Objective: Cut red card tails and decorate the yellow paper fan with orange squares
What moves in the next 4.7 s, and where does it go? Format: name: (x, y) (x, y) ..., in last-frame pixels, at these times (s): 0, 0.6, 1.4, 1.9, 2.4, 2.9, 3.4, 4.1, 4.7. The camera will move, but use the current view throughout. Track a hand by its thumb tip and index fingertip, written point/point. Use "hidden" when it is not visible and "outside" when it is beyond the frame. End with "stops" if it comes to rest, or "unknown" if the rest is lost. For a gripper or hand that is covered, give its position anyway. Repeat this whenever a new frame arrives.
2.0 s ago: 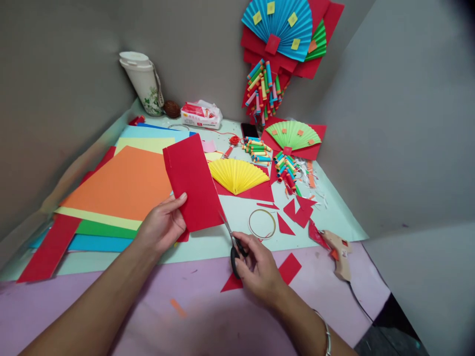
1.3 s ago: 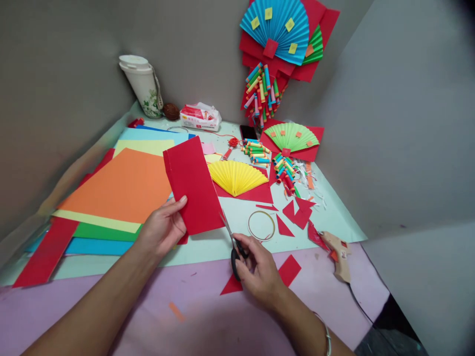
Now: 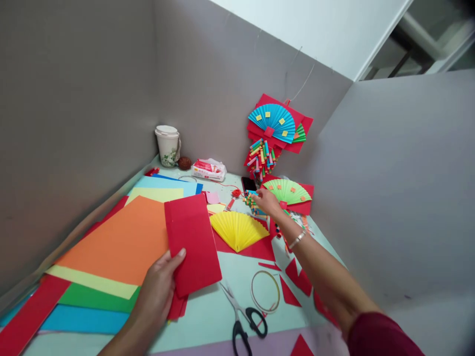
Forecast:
folded red card: (193, 243) (204, 258) (207, 259) stops
black smartphone: (249, 185) (246, 182) (255, 157) (294, 232) (291, 244) (280, 236) (282, 239) stops
left hand: (191, 251)/(189, 241) (205, 254)/(203, 252) (211, 264)/(207, 255) (204, 261)/(206, 254) (206, 260)/(207, 255) (207, 261)/(203, 254) (211, 260)/(204, 253) stops
right hand: (253, 196)/(255, 194) (246, 186)/(250, 184) (251, 159)/(266, 148) (287, 232)/(291, 219) (286, 248)/(295, 230) (274, 240)/(291, 226) (289, 239)/(302, 229) (303, 251)/(307, 241) (306, 251)/(308, 241)

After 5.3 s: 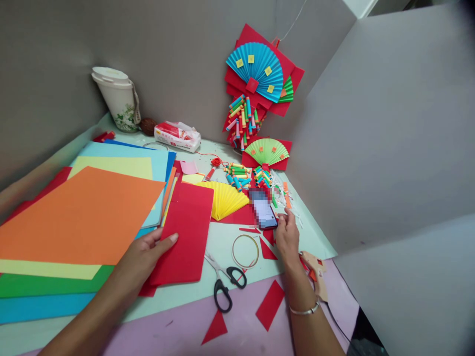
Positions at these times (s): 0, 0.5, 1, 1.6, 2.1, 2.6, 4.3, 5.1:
folded red card: (183, 232) (184, 233) (184, 234) (185, 233) (184, 234) (183, 234) (180, 242) (195, 236)
black smartphone: (263, 209) (262, 209) (260, 206) (261, 206) (259, 205) (259, 204) hidden (223, 154)
left hand: (183, 235)/(178, 229) (185, 235)/(177, 229) (181, 235)/(175, 229) (183, 234)/(179, 230) (183, 234)/(177, 227) (182, 236)/(180, 229) (181, 237)/(185, 234) (188, 243)/(191, 232)
right hand: (283, 217)/(284, 208) (271, 214)/(278, 205) (257, 206)/(271, 197) (256, 210)/(273, 198) (253, 207)/(267, 192) (251, 216)/(272, 198) unknown

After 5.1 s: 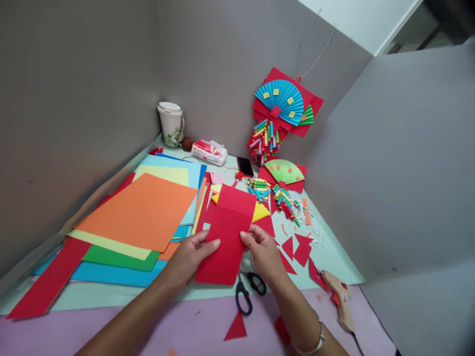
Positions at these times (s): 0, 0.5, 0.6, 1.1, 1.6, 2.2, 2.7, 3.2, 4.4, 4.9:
folded red card: (226, 235) (223, 261) (222, 265) (226, 269) (222, 261) (220, 258) (216, 255) (214, 243) (218, 247) (214, 240)
left hand: (222, 239)/(223, 232) (219, 233)/(222, 228) (219, 234)/(221, 228) (222, 237)/(225, 232) (217, 232)/(220, 226) (217, 232)/(221, 225) (213, 229)/(218, 223) (219, 233)/(219, 227) (218, 245)/(220, 227) (216, 237)/(217, 224)
right hand: (243, 232)/(239, 229) (240, 260)/(235, 257) (242, 261)/(237, 258) (246, 261)/(240, 263) (243, 261)/(237, 262) (240, 263)/(236, 264) (239, 267)/(233, 261) (238, 277)/(238, 254) (275, 290)/(268, 274) (253, 297)/(249, 286)

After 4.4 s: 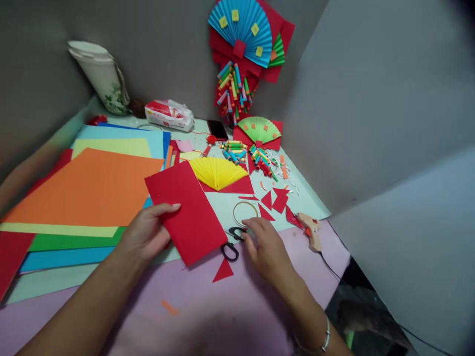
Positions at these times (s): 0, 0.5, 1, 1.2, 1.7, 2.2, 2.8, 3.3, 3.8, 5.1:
folded red card: (186, 212) (181, 206) (183, 205) (182, 204) (179, 200) (175, 198) (173, 198) (174, 198) (174, 199) (180, 201)
black-handled scissors: (231, 243) (227, 245) (237, 229) (235, 236) (227, 248) stops
left hand: (186, 209)/(185, 193) (182, 203)/(181, 191) (177, 201)/(179, 187) (177, 200)/(179, 186) (173, 198)/(177, 183) (169, 196)/(170, 180) (167, 197)/(165, 177) (166, 198)/(166, 178) (166, 198)/(166, 179) (172, 197)/(176, 182)
right hand: (249, 236)/(242, 225) (231, 246)/(226, 239) (242, 242)/(238, 221) (236, 247)/(235, 225) (231, 263)/(223, 237) (232, 267)/(221, 240) stops

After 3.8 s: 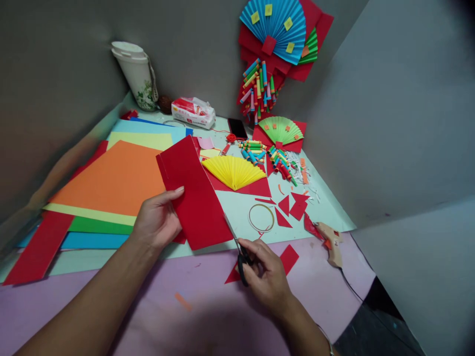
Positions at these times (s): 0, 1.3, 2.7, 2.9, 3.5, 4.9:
folded red card: (194, 194) (200, 197) (202, 200) (212, 209) (203, 197) (198, 190)
black-handled scissors: (240, 251) (241, 250) (260, 208) (250, 215) (276, 195) (243, 237)
left hand: (187, 192)/(188, 173) (193, 192)/(197, 177) (196, 193)/(199, 182) (210, 200)/(212, 189) (206, 197)/(207, 186) (204, 200)/(207, 186)
right hand: (244, 267)/(237, 241) (245, 266)/(237, 241) (260, 219)/(256, 200) (252, 230)/(246, 207) (284, 198)/(273, 191) (246, 249)/(238, 224)

